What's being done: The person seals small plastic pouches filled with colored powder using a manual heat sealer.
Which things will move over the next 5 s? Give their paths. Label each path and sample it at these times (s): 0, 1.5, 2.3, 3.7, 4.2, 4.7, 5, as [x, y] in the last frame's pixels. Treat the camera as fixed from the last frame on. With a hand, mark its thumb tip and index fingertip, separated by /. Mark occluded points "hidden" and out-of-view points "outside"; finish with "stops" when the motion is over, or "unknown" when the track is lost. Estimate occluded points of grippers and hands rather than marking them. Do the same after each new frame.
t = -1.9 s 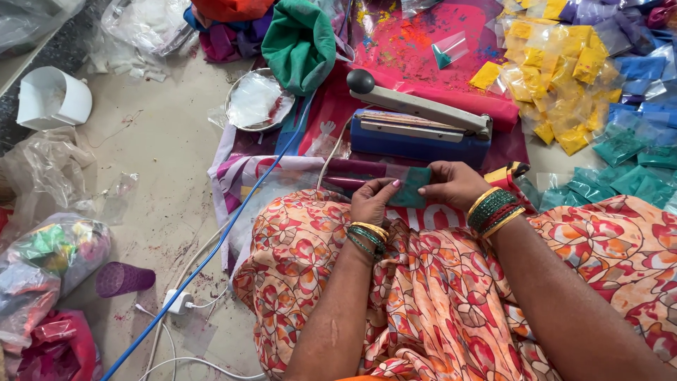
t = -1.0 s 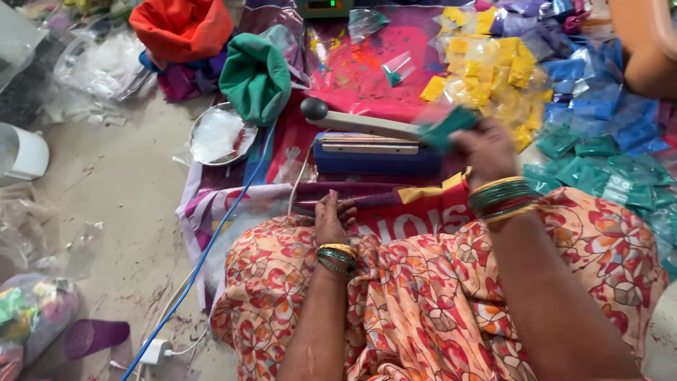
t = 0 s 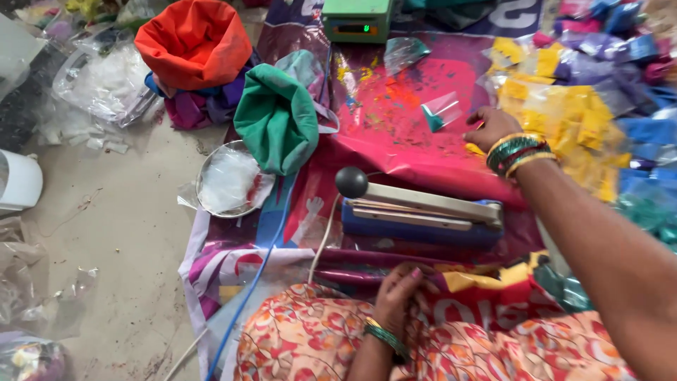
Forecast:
small pouch of teal powder: [440, 112] [426, 292] [412, 276] [424, 281] [416, 265] [412, 241] [413, 231]
left hand: [416, 271]/[429, 271] [413, 273]/[420, 273] [393, 267]/[398, 264] [406, 266]/[410, 265] [394, 260]/[399, 260] [360, 216]/[342, 207] [377, 139]/[345, 124]
right hand: [466, 135]/[473, 121] [449, 307]/[442, 291] [430, 271]/[428, 266] [441, 270]/[442, 268] [428, 289]/[424, 271] [419, 252]/[416, 245] [419, 241]/[415, 235]

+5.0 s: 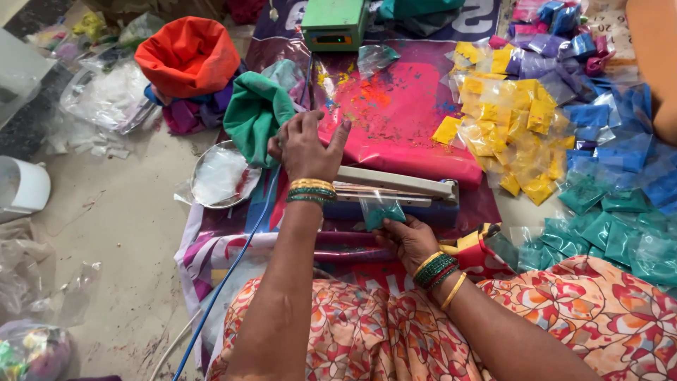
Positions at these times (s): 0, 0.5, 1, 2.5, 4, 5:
small pouch of teal powder: [382, 212] [390, 207] [393, 204] [392, 207] [389, 246] [390, 245]
left hand: [345, 125]/[319, 114] [350, 137]/[321, 128] [345, 142]/[322, 142] [375, 201]/[374, 207] [367, 245]/[368, 245] [374, 247]/[375, 248]
right hand: [388, 221]/[386, 217] [393, 212]/[391, 208] [390, 214]/[390, 209] [399, 206]/[394, 209] [395, 252]/[392, 244] [401, 239]/[405, 243]

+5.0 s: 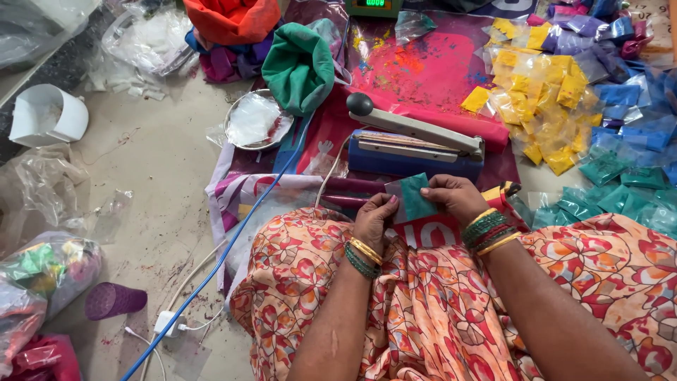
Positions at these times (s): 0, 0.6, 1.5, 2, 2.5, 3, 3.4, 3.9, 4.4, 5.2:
small pouch of teal powder: [411, 198] [455, 156] hidden hidden hidden hidden hidden hidden hidden hidden
small pouch of teal powder: hidden hidden [431, 97] [431, 130] [430, 172] [415, 218] [408, 210] [397, 195] [383, 179] [403, 169]
left hand: [395, 199]/[396, 200] [386, 192]/[389, 193] [422, 212]/[424, 207] [428, 216]/[436, 212] [410, 206]/[426, 195] [401, 212]/[402, 213] [393, 204]/[396, 208] [379, 197]/[380, 199] [350, 150]/[337, 145] [386, 92]/[361, 93]
right hand: [423, 192]/[426, 197] [463, 162]/[462, 158] [447, 112]/[449, 107] [435, 108]/[430, 103] [459, 163]/[451, 166] [433, 217]/[432, 213] [425, 211]/[429, 200] [402, 207]/[405, 203] [396, 181]/[398, 183] [410, 169]/[411, 164]

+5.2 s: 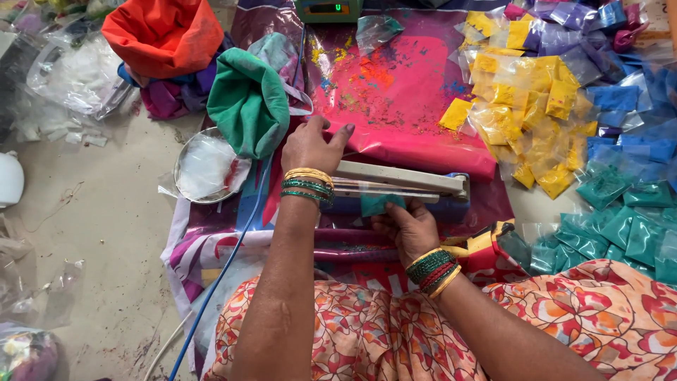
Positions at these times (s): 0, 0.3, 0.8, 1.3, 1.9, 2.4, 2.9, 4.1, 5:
small pouch of teal powder: [382, 202] [398, 195] [398, 195] [397, 197] [397, 197] [397, 198] [393, 195] [390, 248] [406, 223]
left hand: [351, 128]/[324, 126] [359, 128]/[322, 123] [352, 135]/[321, 137] [349, 134]/[323, 150] [343, 143]/[312, 122] [371, 203]/[363, 206] [382, 193]/[378, 195] [371, 250]/[372, 249] [363, 246]/[368, 245]
right hand: [389, 205]/[390, 197] [404, 199]/[404, 196] [405, 199]/[406, 199] [415, 218]/[420, 214] [404, 221]/[406, 212] [407, 201]/[403, 206] [409, 196]/[406, 194] [401, 251]/[399, 249] [422, 231]/[419, 230]

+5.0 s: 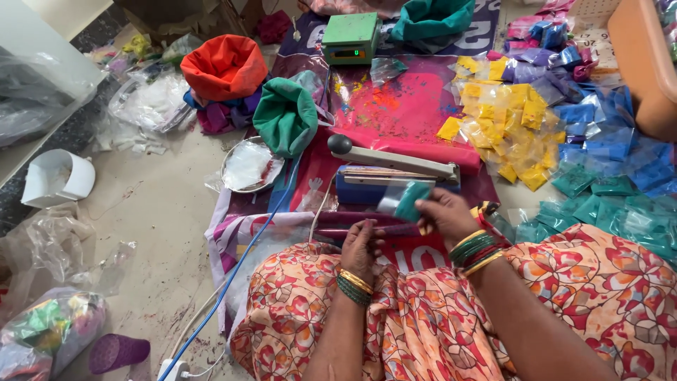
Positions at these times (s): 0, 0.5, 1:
left hand: [370, 222]/[374, 223] [391, 230]/[397, 232] [497, 358]/[471, 305]
right hand: [419, 203]/[417, 203] [585, 176]/[554, 183] [509, 177]/[502, 183]

